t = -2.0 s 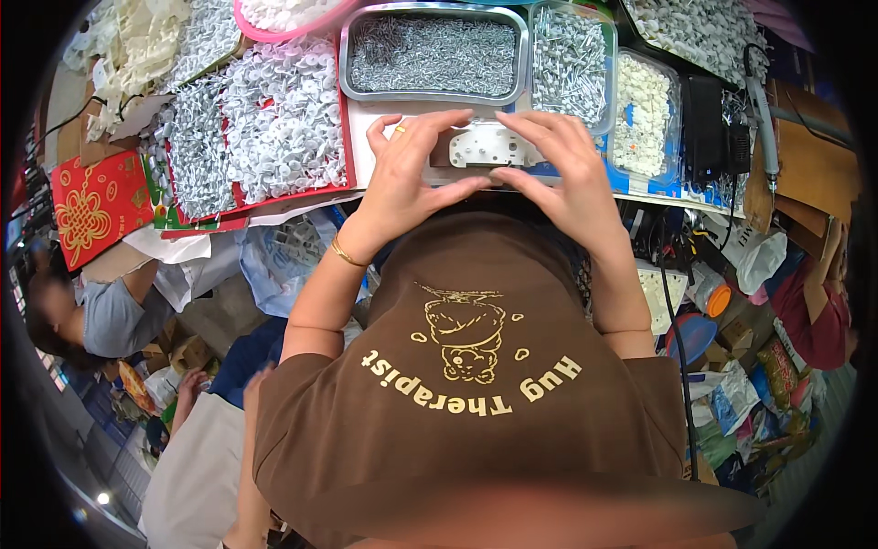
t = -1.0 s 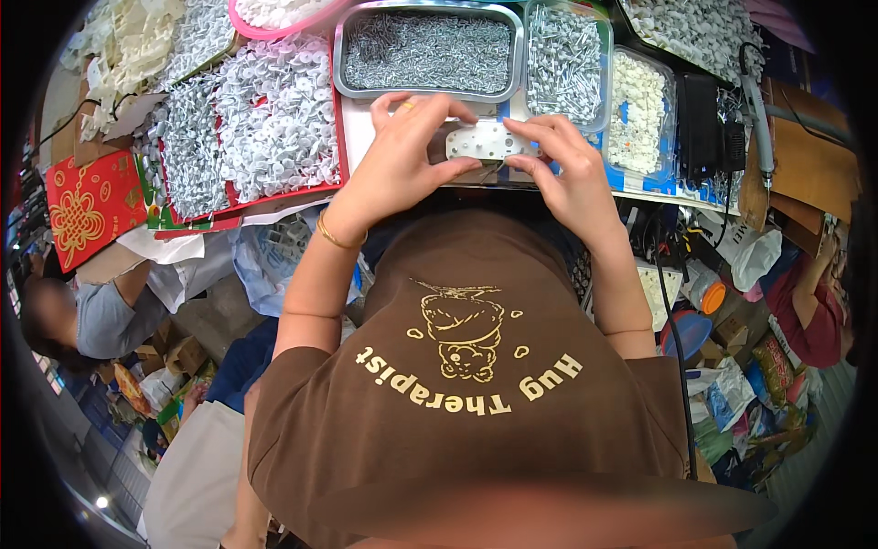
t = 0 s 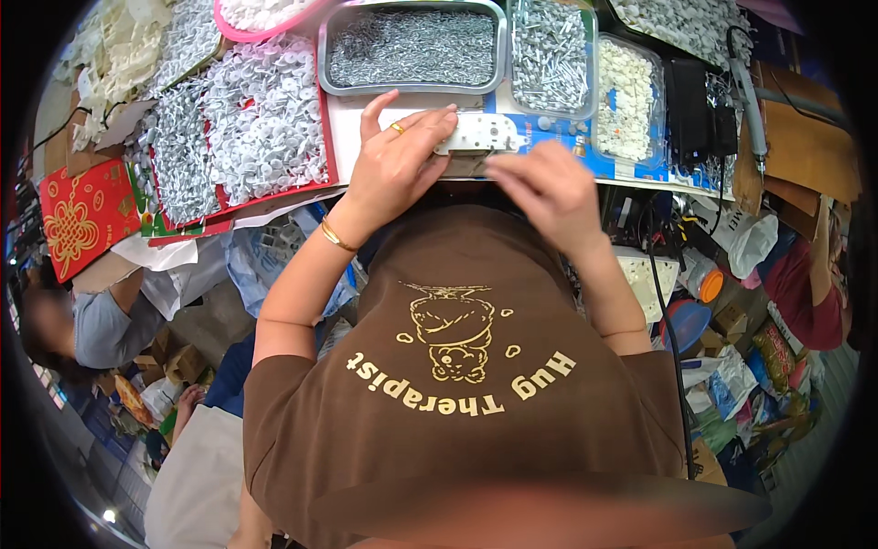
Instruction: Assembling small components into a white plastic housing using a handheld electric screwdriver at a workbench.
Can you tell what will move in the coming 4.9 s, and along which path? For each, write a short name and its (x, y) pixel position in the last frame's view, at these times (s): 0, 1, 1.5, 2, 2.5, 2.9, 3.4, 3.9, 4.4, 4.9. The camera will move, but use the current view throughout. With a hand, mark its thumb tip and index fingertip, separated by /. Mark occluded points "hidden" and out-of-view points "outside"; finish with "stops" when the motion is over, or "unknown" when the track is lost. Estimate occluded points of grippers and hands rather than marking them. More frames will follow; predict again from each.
left hand: (438, 154)/(454, 121) (448, 152)/(438, 123) (444, 153)/(450, 118) (420, 60)/(410, 53) (403, 56)/(394, 55) (429, 128)/(424, 126) (425, 58)/(419, 54) (422, 63)/(419, 64) (429, 155)/(436, 147) (418, 74)/(425, 69)
right hand: (498, 179)/(501, 151) (544, 121)/(548, 116) (628, 102)/(634, 102) (518, 155)/(530, 142) (507, 108)/(515, 98) (463, 59)/(471, 53) (484, 89)/(481, 76) (473, 59)/(474, 50) (512, 119)/(513, 110) (478, 52)/(484, 44)

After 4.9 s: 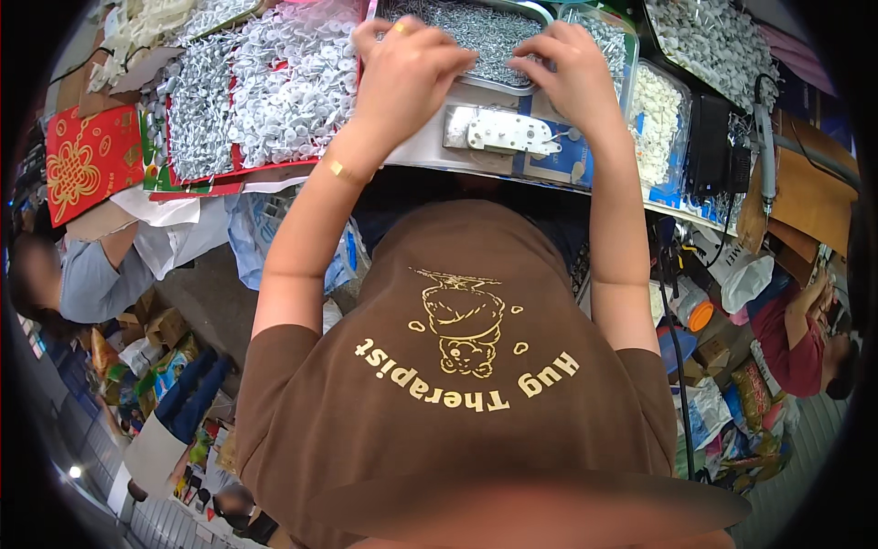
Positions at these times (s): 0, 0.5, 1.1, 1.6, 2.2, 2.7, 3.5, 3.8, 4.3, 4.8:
white plastic housing with holes: (509, 133) (509, 133) (509, 133) (509, 133) (509, 133) (516, 135) (528, 139) (529, 138) (508, 135) (511, 133)
grey electric screwdriver: (767, 152) (767, 152) (767, 152) (767, 152) (828, 193) (726, 164) (692, 172) (693, 159) (703, 153) (674, 114)
left hand: (462, 66)/(469, 62) (471, 49)/(463, 46) (477, 65)/(468, 62) (451, 74)/(446, 73) (464, 93)/(471, 85) (539, 164)/(534, 156) (536, 151)/(540, 122) (537, 151)/(536, 120) (495, 151)/(490, 112) (490, 150)/(469, 130)
right hand: (522, 55)/(528, 48) (523, 65)/(529, 56) (511, 149)/(530, 142) (691, 93)/(697, 76) (817, 184)/(827, 196) (711, 132)/(650, 90) (613, 152)/(593, 127) (626, 118)/(597, 108) (627, 89)/(594, 80) (586, 80)/(544, 50)

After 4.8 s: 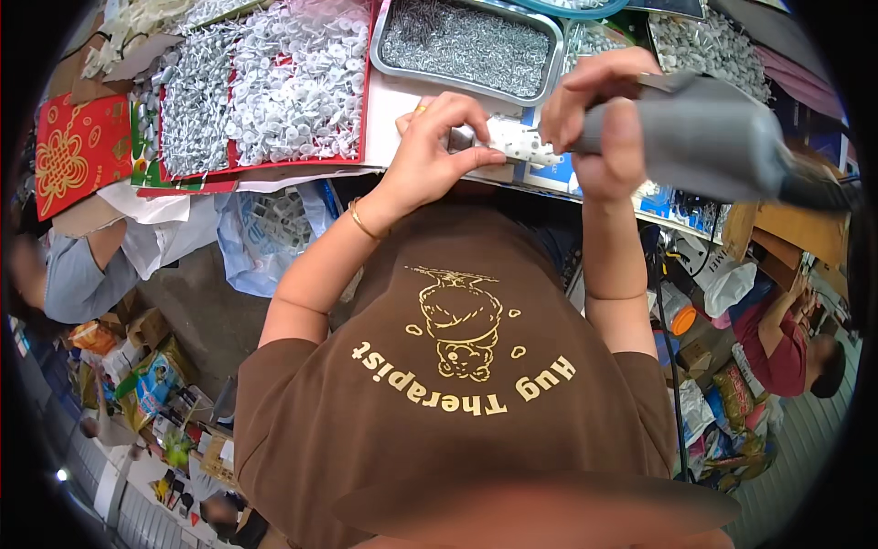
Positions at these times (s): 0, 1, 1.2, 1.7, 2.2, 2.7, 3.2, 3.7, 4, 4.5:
white plastic housing with holes: (516, 141) (482, 140) (489, 139) (506, 136) (502, 139) (316, 187) hidden hidden hidden hidden
grey electric screwdriver: (683, 137) (617, 148) (599, 138) (682, 172) (731, 129) (762, 152) (758, 167) stops
left hand: (494, 157)/(475, 136) (492, 155)/(483, 127) (491, 158)/(482, 128) (502, 160)/(490, 130) (466, 151)/(482, 119) (286, 189)/(305, 158) (283, 153)/(278, 153) outside outside outside
right hand: (613, 103)/(570, 68) (506, 134)/(501, 105) (473, 152)/(485, 121) (568, 141)/(561, 123) (638, 77)/(631, 42) (742, 167)/(761, 148) (721, 206)/(727, 201) (743, 210)/(747, 209) (769, 202)/(772, 200) (660, 104)/(656, 85)

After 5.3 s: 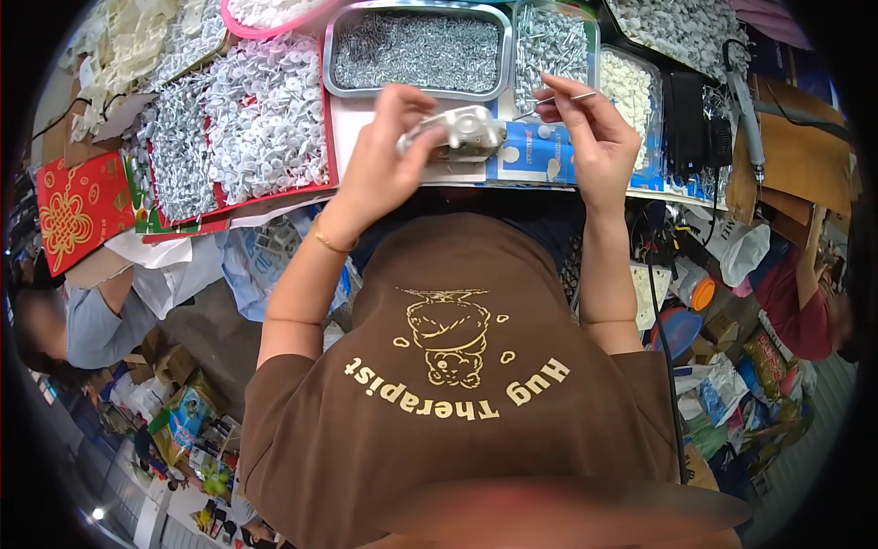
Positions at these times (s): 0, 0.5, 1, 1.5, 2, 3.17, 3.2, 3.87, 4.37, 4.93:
open white plastic housing half: (450, 129) (490, 143) (492, 143) (493, 142) (490, 141) (453, 145) stops
thin metal rod: (568, 99) (538, 124) (536, 126) (539, 128) (526, 135) (491, 169) stops
left hand: (437, 130)/(432, 114) (469, 140)/(472, 129) (462, 128)/(466, 126) (460, 126)/(463, 123) (456, 129)/(459, 127) (288, 90)/(281, 88) (257, 86)/(251, 87) (353, 95)/(349, 88) (468, 140)/(466, 136) (281, 3)/outside
right hand: (559, 96)/(543, 76) (546, 122)/(530, 110) (544, 125)/(528, 116) (545, 130)/(526, 118) (538, 138)/(516, 121) (572, 78)/(582, 76) (574, 77)/(584, 76) (497, 136)/(496, 123) (515, 94)/(508, 76) outside

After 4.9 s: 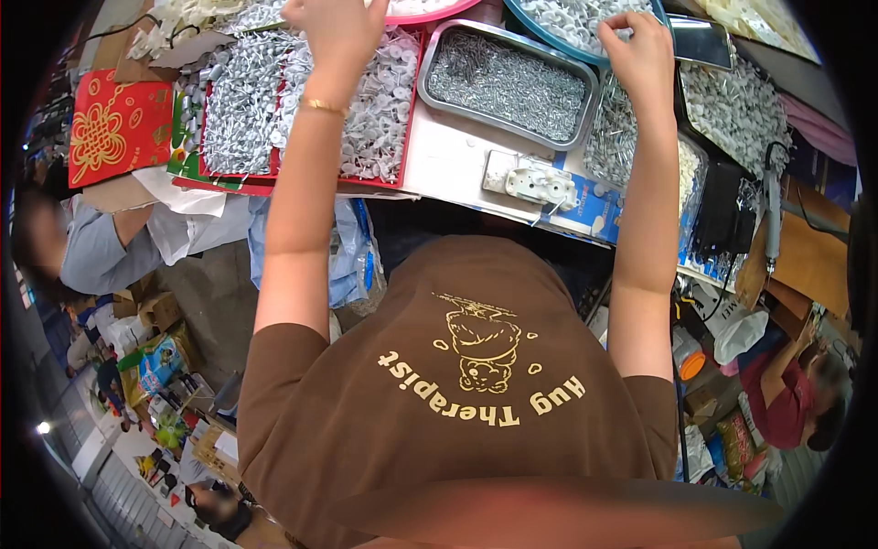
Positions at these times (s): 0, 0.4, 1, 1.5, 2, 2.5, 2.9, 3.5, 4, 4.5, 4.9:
small white plastic gear: hidden (594, 87) (536, 130) (525, 157) hidden hidden hidden hidden hidden hidden hidden
left hand: outside outside (497, 119)/(500, 122) (511, 153)/(511, 148) (538, 183)/(533, 175) (531, 181)/(530, 169) outside (497, 93)/(501, 87) (518, 195)/(520, 186) (523, 187)/(518, 182) (288, 85)/(280, 78)
right hand: (607, 26)/(617, 26) (612, 84)/(607, 75) (545, 127)/(552, 122) (516, 74)/(521, 66) (512, 78)/(520, 70) (526, 80)/(525, 69) (551, 118)/(553, 112) (541, 108)/(528, 96) (560, 154)/(575, 138) (541, 186)/(537, 165) (562, 171)/(563, 130)

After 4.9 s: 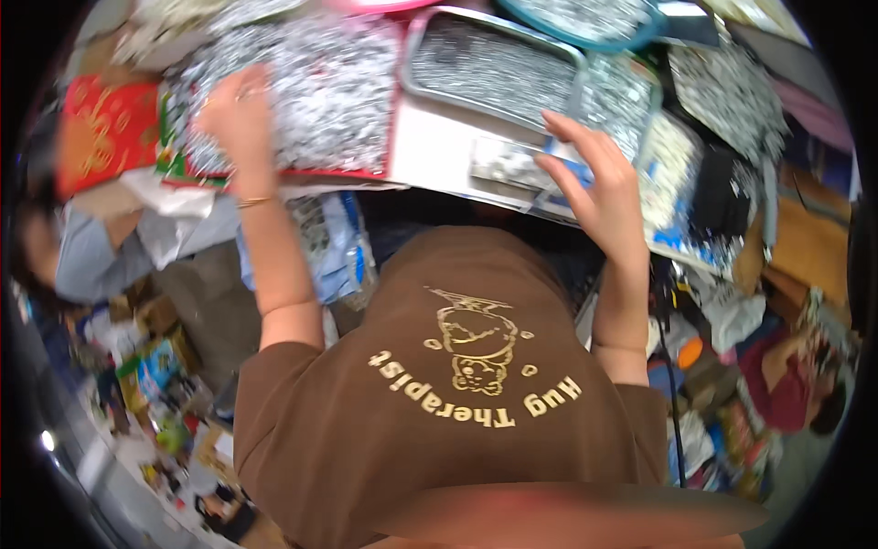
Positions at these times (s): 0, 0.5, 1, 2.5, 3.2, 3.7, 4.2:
left hand: (264, 87)/(256, 81) (227, 89)/(220, 92) (369, 77)/(373, 64) (492, 180)/(502, 167) (178, 83)/(151, 94) (170, 113)/(157, 115) (174, 118)/(173, 107)
right hand: (549, 157)/(549, 114) (711, 74)/(718, 74) (695, 85)/(705, 82) (602, 158)/(604, 150) (521, 179)/(527, 166) (712, 5)/outside (656, 15)/(663, 13)

